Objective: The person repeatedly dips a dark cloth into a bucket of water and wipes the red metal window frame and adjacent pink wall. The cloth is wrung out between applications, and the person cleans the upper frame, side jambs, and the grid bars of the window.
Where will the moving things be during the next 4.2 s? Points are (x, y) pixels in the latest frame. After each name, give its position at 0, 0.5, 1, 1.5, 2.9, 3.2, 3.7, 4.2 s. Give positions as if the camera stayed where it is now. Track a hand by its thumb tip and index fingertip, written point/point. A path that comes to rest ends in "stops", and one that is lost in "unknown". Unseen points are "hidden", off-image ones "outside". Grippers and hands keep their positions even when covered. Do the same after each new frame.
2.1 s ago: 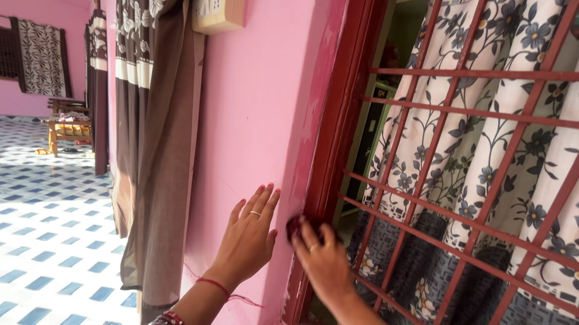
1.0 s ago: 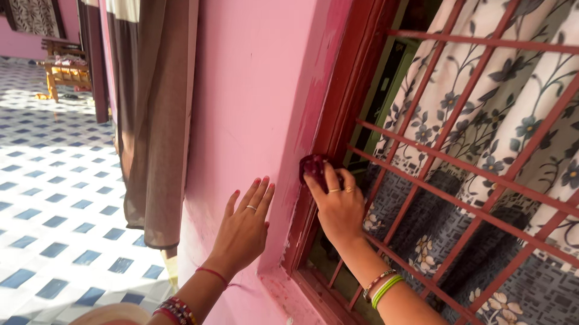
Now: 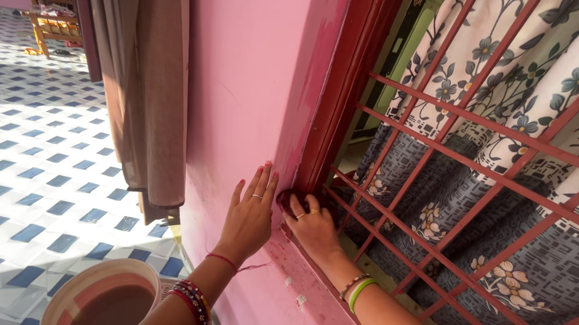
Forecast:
dark maroon cloth: (288, 200) (290, 201) (340, 183) (428, 99) outside outside outside outside
left hand: (264, 210)/(273, 173) (270, 211)/(276, 174) (320, 176)/(327, 142) (342, 152)/(364, 107) outside outside outside outside
right hand: (298, 222)/(289, 213) (304, 220)/(289, 211) (347, 205)/(336, 188) (432, 137)/(404, 114) outside outside outside outside

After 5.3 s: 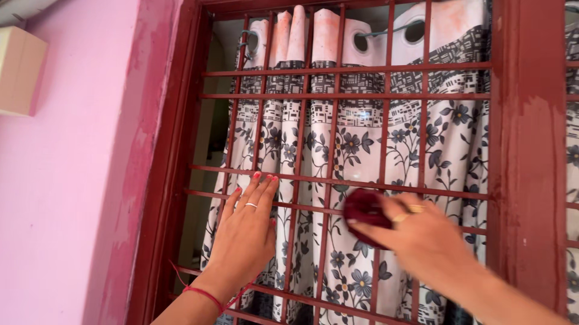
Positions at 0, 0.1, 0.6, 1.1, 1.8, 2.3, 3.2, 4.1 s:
dark maroon cloth: (367, 215) (414, 218) (324, 197) (492, 241) (450, 259) (411, 265) (329, 293) (231, 221)
left hand: (266, 222)/(272, 180) (276, 224)/(282, 183) (300, 228)/(306, 183) (345, 262)/(352, 210) (371, 293)/(378, 237) (361, 294)/(363, 239) (276, 275)/(278, 228) (196, 253)/(189, 214)
right hand: (401, 229)/(352, 220) (439, 237)/(391, 221) (328, 225)/(309, 214) (527, 279)/(462, 237) (490, 302)/(436, 266) (410, 305)/(404, 276) (341, 323)/(302, 290) (245, 234)/(224, 202)

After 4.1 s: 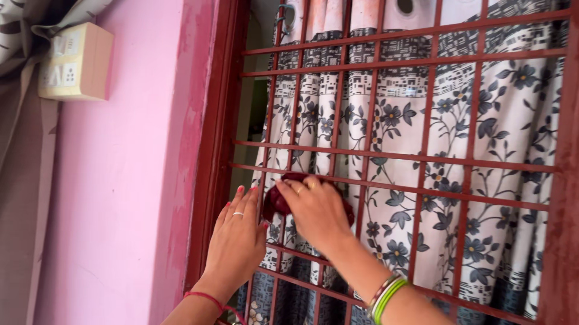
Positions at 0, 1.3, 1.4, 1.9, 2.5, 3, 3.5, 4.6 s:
dark maroon cloth: (289, 197) (255, 229) (276, 236) (256, 220) (286, 234) (250, 237) (216, 243) (316, 280)
left hand: (262, 224)/(254, 190) (206, 243)/(209, 210) (205, 244)/(210, 211) (208, 250)/(212, 214) (207, 253)/(215, 218) (190, 266)/(195, 232) (181, 268)/(188, 234) (219, 272)/(231, 235)
right hand: (303, 209)/(283, 179) (257, 255)/(244, 243) (287, 252)/(264, 241) (232, 246)/(221, 228) (272, 258)/(256, 250) (256, 261)/(242, 253) (226, 270)/(219, 265) (331, 310)/(310, 277)

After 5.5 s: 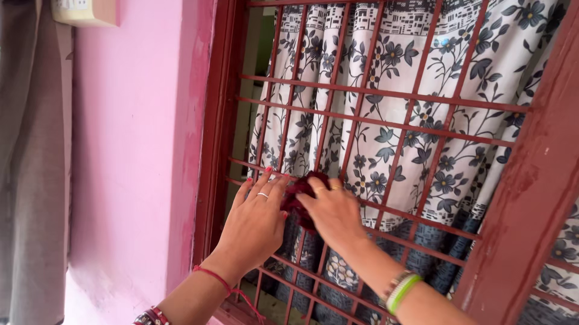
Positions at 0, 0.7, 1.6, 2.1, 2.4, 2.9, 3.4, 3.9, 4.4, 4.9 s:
dark maroon cloth: (306, 197) (338, 194) (425, 237) (456, 213) (438, 205) (432, 206) (438, 229) (356, 223) (411, 243) (342, 238)
left hand: (281, 212)/(283, 176) (290, 230)/(291, 191) (366, 243)/(377, 203) (371, 236)/(378, 201) (356, 232)/(377, 193) (348, 221)/(374, 186) (358, 233)/(372, 190) (325, 228)/(349, 190) (298, 222)/(313, 188) (285, 226)/(291, 189)
right hand: (314, 208)/(305, 195) (338, 215)/(324, 203) (449, 266)/(432, 247) (473, 261)/(458, 222) (473, 241)/(445, 218) (480, 231)/(454, 208) (450, 275)/(427, 226) (354, 248)/(348, 241) (420, 270)/(394, 233) (356, 269)/(332, 233)

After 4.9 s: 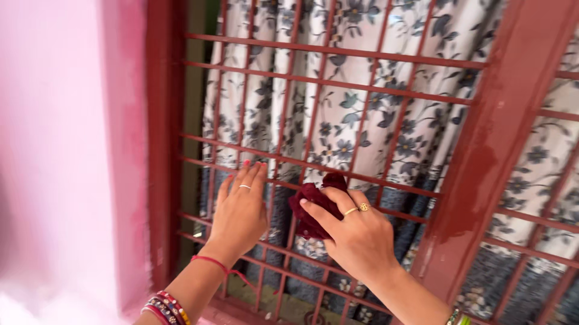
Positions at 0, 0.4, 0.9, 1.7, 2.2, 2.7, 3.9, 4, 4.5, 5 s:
dark maroon cloth: (317, 206) (223, 242) outside outside outside outside outside outside outside outside
left hand: (257, 201)/(261, 163) (181, 248)/(189, 205) outside outside outside outside outside outside outside outside
right hand: (331, 233)/(307, 202) (233, 259)/(216, 231) outside outside outside outside outside outside outside outside

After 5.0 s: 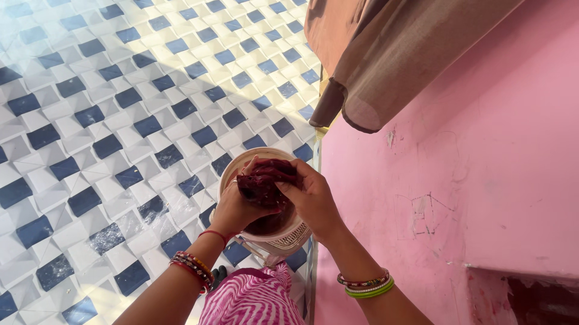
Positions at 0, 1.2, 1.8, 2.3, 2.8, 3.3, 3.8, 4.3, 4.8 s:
dark maroon cloth: (267, 183) (272, 201) (284, 184) (279, 192) (281, 193) (284, 188) (277, 190) (279, 200) (279, 202)
left hand: (277, 210)/(260, 163) (265, 217)/(273, 185) (280, 213)/(273, 167) (266, 199)/(274, 176) (268, 199)/(280, 171) (290, 224)/(272, 153) (276, 214)/(275, 176) (282, 218)/(280, 188) (275, 218)/(271, 194)
right hand: (278, 183)/(273, 169) (266, 221)/(279, 183) (286, 189)/(300, 166) (274, 206)/(288, 165) (277, 206)/(284, 178) (288, 191)/(298, 175) (282, 216)/(273, 171) (288, 197)/(282, 181) (286, 209)/(288, 194)

